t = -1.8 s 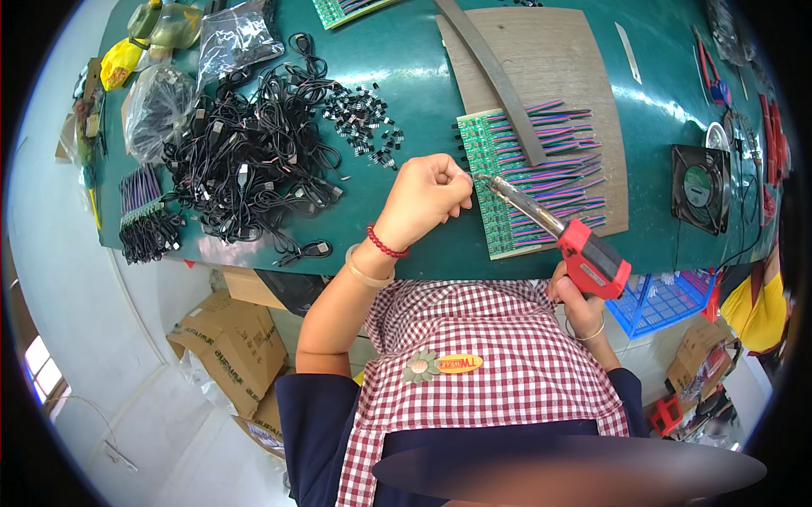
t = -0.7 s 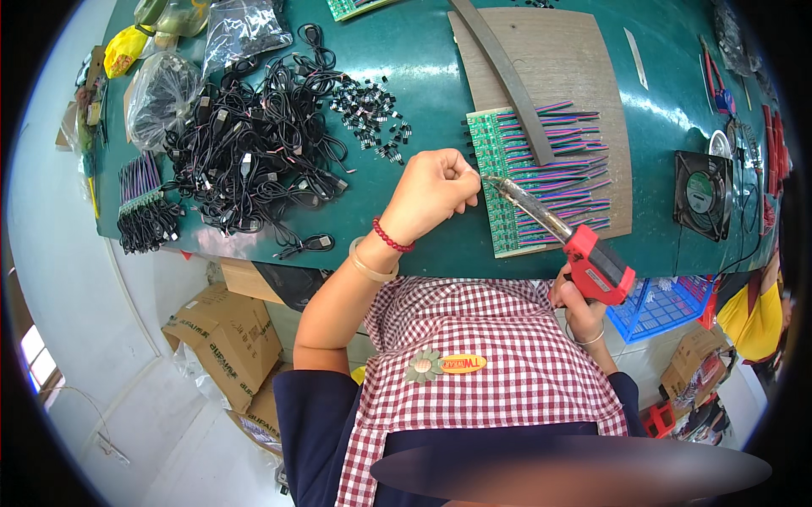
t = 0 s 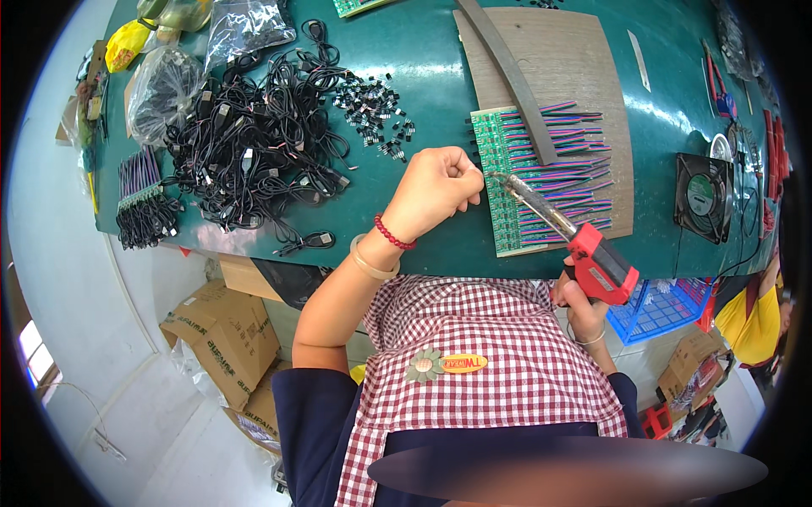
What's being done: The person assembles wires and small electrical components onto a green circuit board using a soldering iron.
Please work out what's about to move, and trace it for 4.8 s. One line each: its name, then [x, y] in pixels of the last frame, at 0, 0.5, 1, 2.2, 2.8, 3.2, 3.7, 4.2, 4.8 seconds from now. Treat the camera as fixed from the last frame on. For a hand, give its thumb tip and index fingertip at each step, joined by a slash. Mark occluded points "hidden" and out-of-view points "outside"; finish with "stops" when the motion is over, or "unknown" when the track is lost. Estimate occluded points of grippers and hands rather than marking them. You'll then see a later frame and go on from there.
red soldering gun: [589, 250] [609, 250] [621, 249] [580, 211] [559, 222] [594, 247] [588, 254] stops
small black electronic component: hidden hidden hidden hidden [518, 260] [483, 185] stops
left hand: [480, 176]/[473, 183] [472, 175]/[465, 179] [411, 133]/[404, 133] [518, 280]/[528, 280] [504, 260]/[504, 257] [477, 188]/[473, 194] stops
right hand: [566, 283]/[568, 258] [580, 281]/[582, 252] [591, 280]/[593, 246] [535, 275]/[543, 223] [526, 266]/[529, 255] [570, 283]/[573, 253] [564, 288]/[566, 267] [564, 291]/[561, 287] [562, 294]/[566, 269]

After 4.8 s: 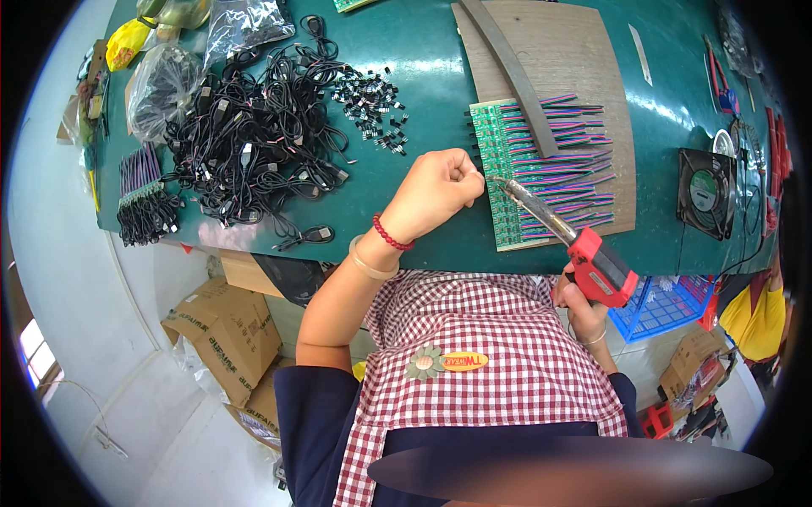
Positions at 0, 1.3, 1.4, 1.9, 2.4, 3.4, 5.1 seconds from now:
red soldering gun: [589, 253] [594, 256] [598, 256] [607, 254] [625, 248] [603, 231] [588, 261]
right hand: [563, 290]/[568, 264] [568, 287]/[572, 260] [571, 288]/[574, 259] [578, 284]/[581, 255] [591, 283]/[597, 245] [568, 269]/[573, 235] [566, 294]/[565, 273]

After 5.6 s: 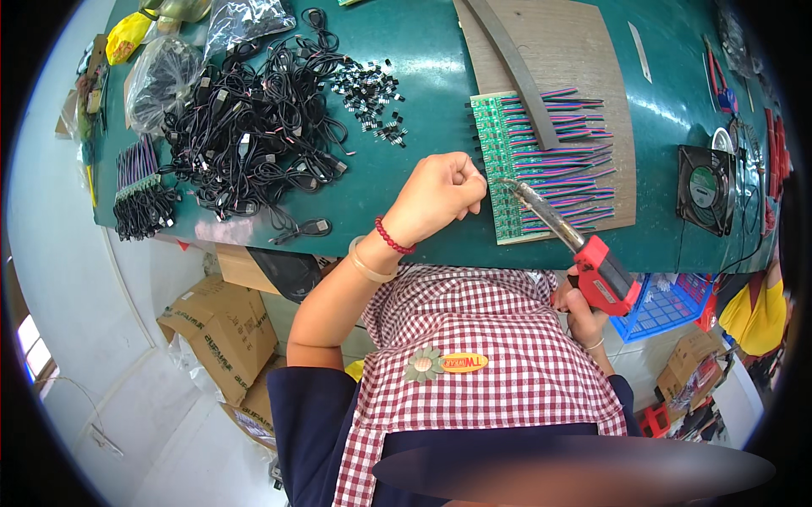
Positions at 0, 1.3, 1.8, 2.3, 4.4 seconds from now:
red soldering gun: [595, 261] [621, 249] [574, 221] [589, 222] [591, 267]
small black electronic component: hidden hidden [519, 255] hidden [488, 191]
left hand: [483, 183]/[475, 190] [423, 143]/[414, 144] [510, 252]/[510, 251] [489, 224]/[481, 224] [483, 192]/[475, 200]
right hand: [567, 292]/[570, 268] [588, 282]/[588, 246] [521, 260]/[528, 257] [540, 262]/[549, 231] [563, 299]/[568, 271]

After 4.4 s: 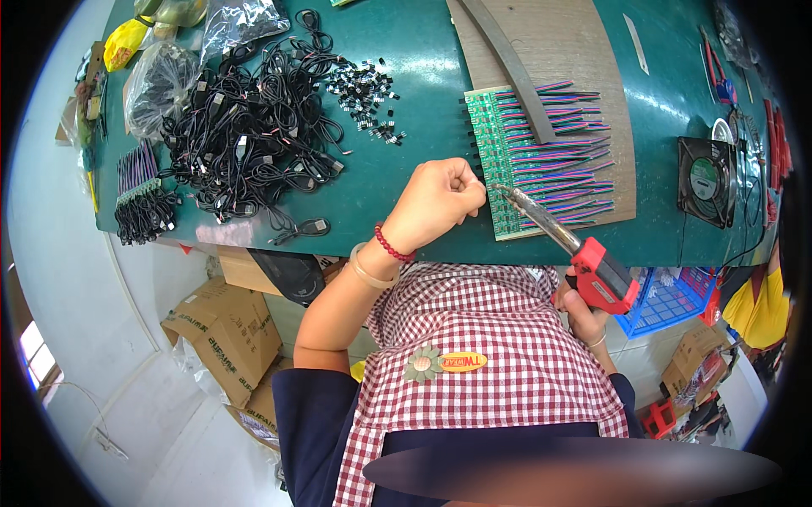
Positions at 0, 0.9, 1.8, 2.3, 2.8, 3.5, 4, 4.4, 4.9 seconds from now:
red soldering gun: [593, 262] [599, 261] [743, 283] [596, 246] [594, 253] [610, 256] [624, 252] [634, 243] [580, 224]
left hand: [481, 189]/[473, 196] [479, 188]/[471, 196] [472, 187]/[465, 196] [478, 190]/[470, 198] [481, 187]/[473, 195] [481, 187]/[472, 194] [405, 133]/[396, 131] [415, 147]/[412, 147] [529, 279]/[521, 263]
right hand: [564, 295]/[569, 267] [571, 291]/[576, 265] [729, 265]/[734, 250] [576, 282]/[571, 262] [575, 290]/[571, 276] [587, 291]/[582, 262] [599, 286]/[595, 254] [603, 278]/[600, 241] [534, 277]/[541, 248]

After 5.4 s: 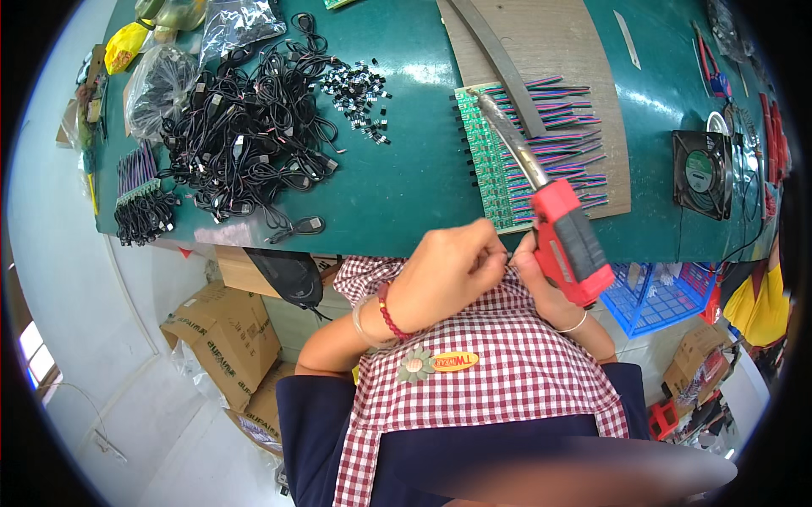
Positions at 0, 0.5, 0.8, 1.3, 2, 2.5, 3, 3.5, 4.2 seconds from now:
red soldering gun: [561, 221] [594, 259] [584, 264] [582, 264] [585, 268] [588, 267] [596, 267] [587, 265] [595, 264]
small black electronic component: [509, 256] [480, 194] stops
left hand: [498, 256]/[492, 251] [475, 194]/[466, 205] stops
right hand: [519, 257]/[522, 247] [565, 290]/[572, 257] [559, 296]/[560, 284] [559, 297]/[561, 270] [558, 301]/[557, 289] [562, 301]/[560, 282] [568, 299]/[570, 269] stops

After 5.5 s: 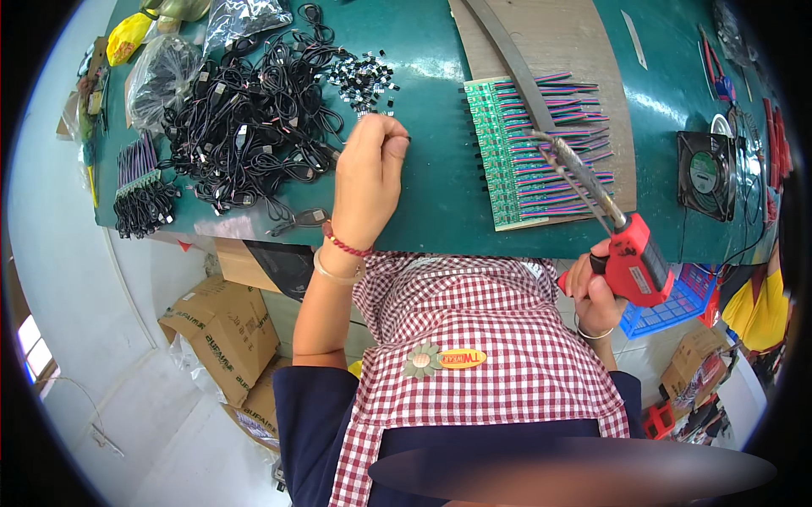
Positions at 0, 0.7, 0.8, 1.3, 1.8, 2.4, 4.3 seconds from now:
red soldering gun: [631, 246] [592, 191] [574, 190] [556, 223] [529, 231] [599, 266] [591, 269]
small black electronic component: [409, 138] [463, 197] [471, 206] [509, 251] [508, 260] [484, 201] [487, 199]
left hand: [400, 136]/[397, 135] [460, 205]/[466, 202] [492, 248]/[508, 248] [497, 257]/[507, 235] [499, 265]/[499, 258] [479, 204]/[473, 209] [482, 199]/[475, 207]
right hand: [594, 282]/[595, 243] [550, 242]/[552, 202] [528, 248]/[537, 200] [512, 262]/[528, 226] [517, 263]/[527, 228] [573, 299]/[573, 283] [567, 302]/[568, 277]

